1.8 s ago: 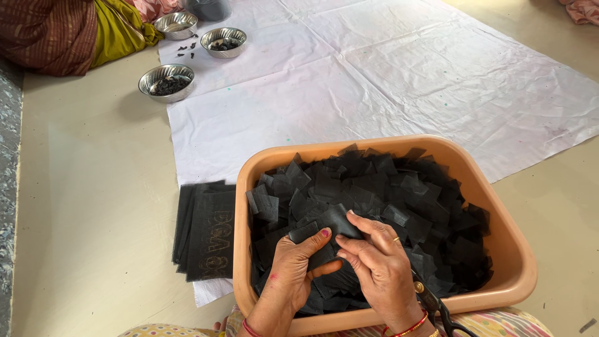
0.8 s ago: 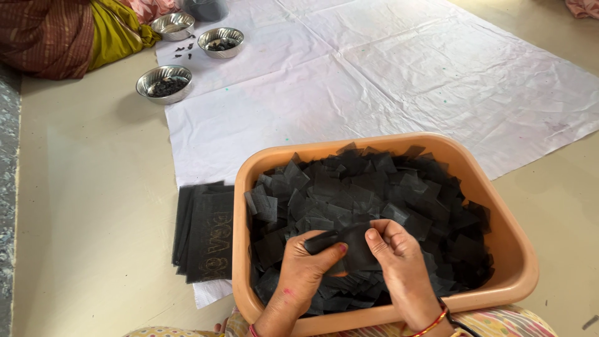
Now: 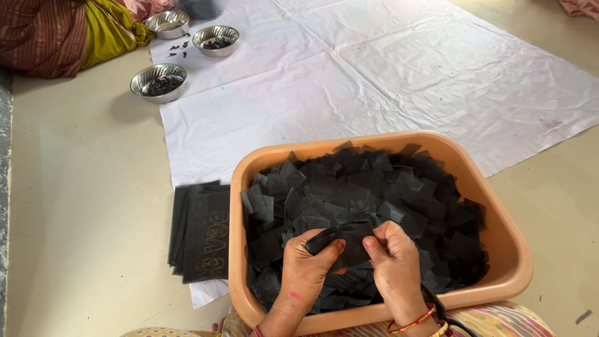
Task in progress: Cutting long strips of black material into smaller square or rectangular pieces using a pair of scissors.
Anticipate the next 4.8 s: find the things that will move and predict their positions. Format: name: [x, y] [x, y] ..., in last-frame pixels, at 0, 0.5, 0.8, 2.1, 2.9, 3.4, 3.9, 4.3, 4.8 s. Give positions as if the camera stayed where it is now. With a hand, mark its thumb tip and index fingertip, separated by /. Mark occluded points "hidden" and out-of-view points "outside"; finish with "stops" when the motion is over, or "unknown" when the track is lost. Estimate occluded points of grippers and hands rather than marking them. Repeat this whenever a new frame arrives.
black folded fabric strip: [344, 243] [341, 244] [331, 243] [340, 236] [339, 252] [355, 268] [367, 268] [366, 260] [327, 246]
left hand: [343, 241]/[346, 239] [337, 235]/[345, 239] [332, 231]/[339, 236] [323, 229]/[330, 233] [292, 211]/[330, 237] [338, 289]/[350, 261] [352, 291]/[371, 268] [344, 285]/[370, 269] [315, 282]/[341, 225]
right hand: [364, 236]/[369, 243] [364, 235]/[370, 243] [346, 240]/[359, 224] [369, 232]/[370, 231] [381, 230]/[379, 228] [388, 232]/[388, 226] [398, 225]/[398, 224] [395, 221]/[394, 220] [373, 271]/[361, 269]

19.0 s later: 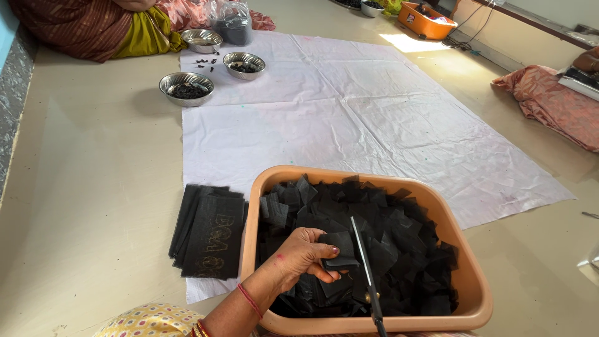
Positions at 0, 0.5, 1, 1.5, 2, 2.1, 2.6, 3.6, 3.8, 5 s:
black folded fabric strip: [339, 250] [328, 236] [332, 244] [332, 236] [326, 236] [326, 239] [321, 237] [319, 233] [322, 236] [327, 235]
left hand: [337, 250]/[340, 251] [328, 232]/[328, 233] [333, 240]/[330, 240] [334, 226]/[336, 230] [328, 229]/[328, 226] [329, 232]/[328, 230] [333, 235]/[333, 237] [325, 232]/[321, 228] [327, 233]/[325, 230] [327, 228]/[324, 227]

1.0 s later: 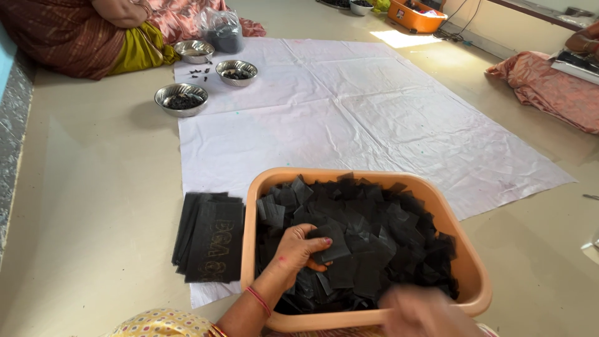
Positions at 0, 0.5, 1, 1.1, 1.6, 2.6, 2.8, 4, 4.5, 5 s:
black folded fabric strip: [330, 242] [331, 235] [324, 235] [325, 238] [320, 236] [318, 233] [321, 235] [326, 234] stops
left hand: [330, 239]/[328, 239] [332, 225]/[335, 229] [326, 228]/[326, 225] [328, 231]/[326, 230] [331, 234]/[332, 236] [324, 232]/[320, 228] [325, 232]/[324, 230] [326, 227]/[323, 227] [330, 231]/[325, 227] [328, 235]/[325, 226]
right hand: [390, 322]/[390, 313] [342, 231]/[338, 235] [354, 227]/[356, 220] [342, 236]/[345, 233] [329, 245]/[336, 244] [355, 230]/[348, 228] [339, 241]/[342, 230] [349, 235]/[346, 236] stops

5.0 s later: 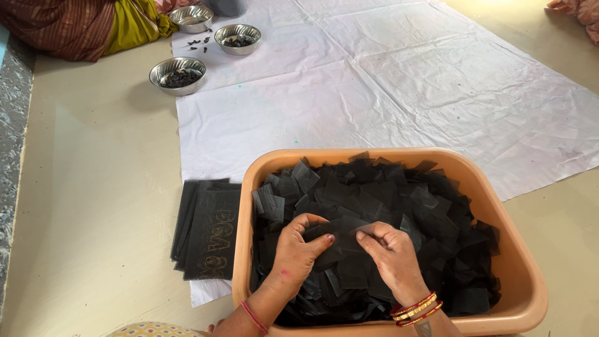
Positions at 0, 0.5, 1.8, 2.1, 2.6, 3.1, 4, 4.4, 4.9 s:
black folded fabric strip: [335, 236] [332, 237] [330, 230] [327, 231] [325, 229] [325, 228] [323, 226] [330, 228] [332, 232]
left hand: [333, 237]/[330, 225] [336, 236]/[329, 226] [336, 238]/[331, 228] [328, 230]/[327, 224] [330, 231]/[322, 215] [326, 228]/[324, 221] [325, 227]/[321, 219] [336, 235]/[327, 222] [331, 231]/[323, 223]
right hand: [361, 236]/[356, 237] [352, 235]/[357, 235] [347, 238]/[354, 242] [354, 237]/[354, 242] [363, 228]/[377, 221] [354, 239]/[353, 241] [360, 235]/[363, 234] [346, 239]/[357, 241] [373, 221]/[375, 217]

